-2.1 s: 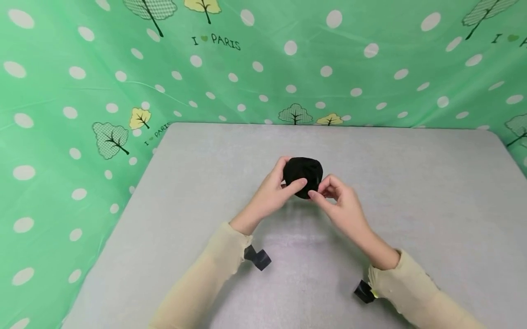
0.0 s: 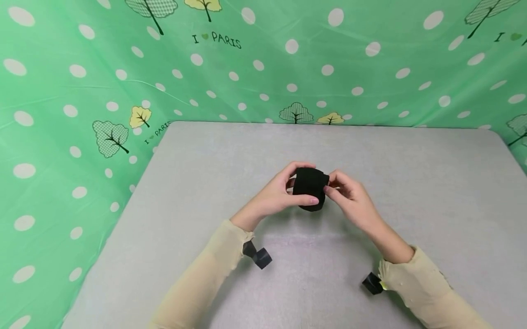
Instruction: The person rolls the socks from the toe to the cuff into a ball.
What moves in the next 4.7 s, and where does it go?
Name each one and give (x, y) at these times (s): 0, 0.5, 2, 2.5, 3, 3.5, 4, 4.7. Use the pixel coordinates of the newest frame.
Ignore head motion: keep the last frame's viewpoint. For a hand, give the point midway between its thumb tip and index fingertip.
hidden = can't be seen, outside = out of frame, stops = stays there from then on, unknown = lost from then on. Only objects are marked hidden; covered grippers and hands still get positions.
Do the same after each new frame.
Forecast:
black rolled sock ball: (310, 188) (309, 188) (318, 181) (317, 178) (319, 171) (318, 173) (317, 179) (320, 178)
left hand: (313, 183) (313, 184) (316, 180) (312, 175) (313, 172) (313, 173) (312, 177) (310, 177)
right hand: (324, 188) (322, 179) (328, 170) (323, 180) (324, 173) (323, 173) (323, 178) (327, 178)

